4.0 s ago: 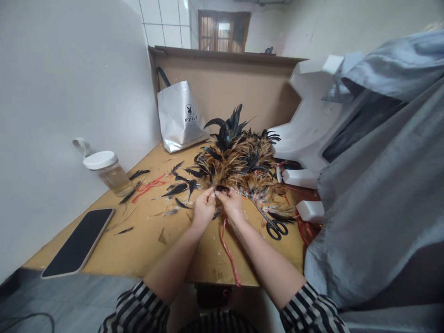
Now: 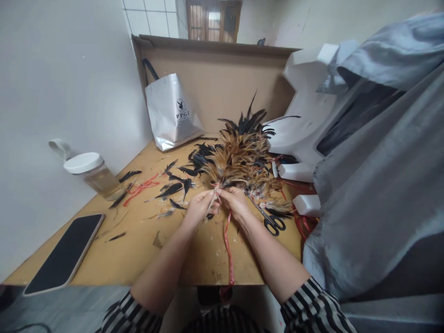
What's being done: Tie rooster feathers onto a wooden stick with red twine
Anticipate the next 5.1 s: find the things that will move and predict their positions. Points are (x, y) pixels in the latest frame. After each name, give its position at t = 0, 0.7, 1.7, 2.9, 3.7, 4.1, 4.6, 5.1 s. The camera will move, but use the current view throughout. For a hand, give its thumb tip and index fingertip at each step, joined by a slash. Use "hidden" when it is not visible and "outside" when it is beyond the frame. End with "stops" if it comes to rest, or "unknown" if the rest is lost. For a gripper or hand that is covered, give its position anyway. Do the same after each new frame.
wooden stick with bound rooster feathers: (231, 157) (221, 156) (209, 153) (209, 151) (212, 152) stops
long red twine: hidden (226, 245) (240, 242) (237, 246) (239, 250) (237, 249) stops
small tuft of brown feathers: hidden hidden (257, 182) (221, 181) stops
left hand: (217, 192)/(220, 195) (217, 193)/(216, 195) (208, 190)/(206, 192) (210, 188)/(210, 193) (211, 188)/(212, 190) stops

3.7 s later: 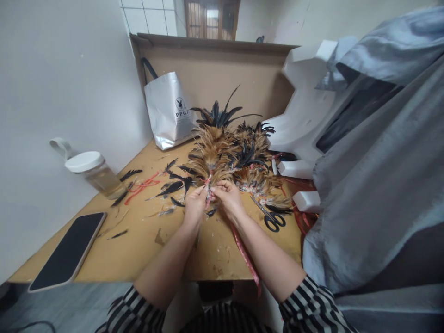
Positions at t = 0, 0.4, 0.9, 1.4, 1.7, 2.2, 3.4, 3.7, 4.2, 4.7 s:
wooden stick with bound rooster feathers: (212, 150) (214, 150) (214, 149) (215, 150) (215, 150) (218, 150) (218, 146) (220, 147) (224, 149) (233, 152)
long red twine: (240, 246) (238, 245) (235, 244) (235, 244) (235, 244) (236, 244) (224, 247) stops
right hand: (210, 188)/(217, 186) (210, 191)/(216, 191) (210, 191)/(219, 191) (216, 187)/(222, 187) (214, 186)/(218, 190) (214, 185)/(219, 191) (212, 188)/(213, 194) (212, 190)/(215, 197) (211, 190)/(210, 194) (215, 187)/(213, 192)

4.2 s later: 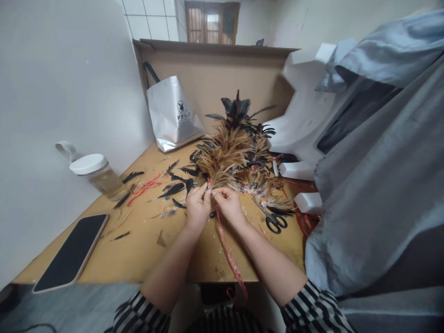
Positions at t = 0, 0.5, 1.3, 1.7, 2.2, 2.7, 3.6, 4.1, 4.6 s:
wooden stick with bound rooster feathers: (225, 151) (234, 154) (238, 154) (239, 156) (237, 155) (233, 156) (222, 158) (225, 159) (216, 157)
long red twine: (225, 248) (224, 247) (226, 247) (227, 246) (228, 246) (228, 246) (230, 247) (228, 244) (238, 240)
left hand: (210, 191)/(212, 183) (215, 193)/(216, 183) (214, 192)/(216, 185) (214, 193)/(215, 183) (221, 195)/(217, 187) (219, 191)/(220, 194) (217, 191)/(214, 196) (219, 193)/(215, 197) (211, 193)/(210, 194)
right hand: (213, 192)/(212, 195) (217, 189)/(215, 193) (219, 190)/(219, 196) (216, 189)/(215, 189) (219, 190)/(219, 190) (219, 190)/(223, 198) (217, 194)/(218, 198) (220, 193)/(220, 195) (231, 189)/(230, 192)

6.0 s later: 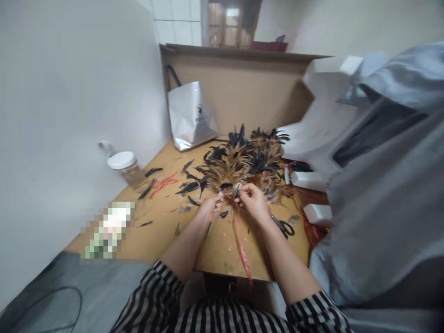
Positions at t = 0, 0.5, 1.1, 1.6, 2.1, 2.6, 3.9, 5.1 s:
small tuft of brown feathers: (238, 185) (227, 189) (235, 187) (237, 188) (231, 192) (232, 192) (238, 187) (237, 189)
right hand: (239, 192)/(240, 193) (226, 200)/(225, 193) (232, 196)/(232, 192) (236, 197)/(234, 196) (227, 205)/(229, 207) (228, 202)/(231, 203) (238, 194)/(238, 196) (234, 194)/(233, 199)

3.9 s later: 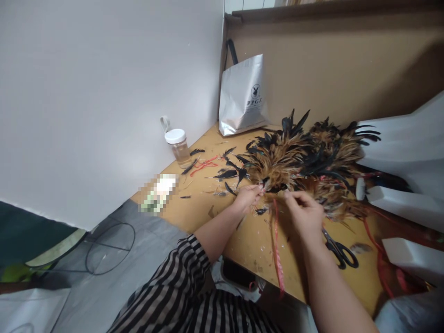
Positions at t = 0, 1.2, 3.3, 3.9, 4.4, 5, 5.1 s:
wooden stick with bound rooster feathers: (276, 162) (288, 166) (292, 163) (298, 162) (303, 161) (315, 162) (315, 162)
left hand: (266, 184)/(264, 192) (272, 191)/(272, 196) (272, 195)/(273, 196) (270, 193)/(275, 186) (273, 195)/(277, 186) (279, 199)/(279, 191) (280, 197)/(277, 189)
right hand: (288, 195)/(287, 196) (281, 193)/(278, 198) (274, 191)/(275, 198) (275, 190)/(273, 196) (277, 189)/(279, 199) (280, 190)/(277, 195) (281, 190)/(279, 197)

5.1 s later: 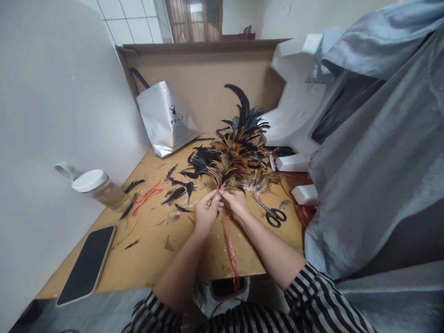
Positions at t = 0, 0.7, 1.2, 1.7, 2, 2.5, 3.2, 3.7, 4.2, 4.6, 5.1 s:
wooden stick with bound rooster feathers: (232, 159) (218, 162) (223, 162) (217, 163) (217, 164) (214, 162) (211, 162) (214, 161) (216, 161) stops
long red twine: (230, 244) (230, 243) (231, 245) (234, 245) (234, 246) (239, 241) (237, 240) (239, 241) (240, 241) (237, 241) (236, 242)
small tuft of brown feathers: hidden hidden hidden hidden hidden (264, 182) (274, 171) (218, 181) stops
left hand: (220, 197)/(218, 190) (215, 193)/(216, 202) (219, 195)/(221, 200) (215, 193)/(217, 198) (215, 195)/(215, 200) (215, 193)/(216, 196) (213, 193)/(215, 195) (213, 195)/(214, 194) (216, 196)/(216, 197) stops
right hand: (219, 191)/(221, 196) (214, 193)/(219, 202) (218, 192)/(223, 201) (215, 197)/(218, 202) (217, 199)/(218, 204) (260, 188)/(267, 193) (273, 180)/(272, 184) (218, 189)/(223, 191) (217, 192)/(220, 194) (217, 193)/(220, 194) (215, 196)/(220, 198)

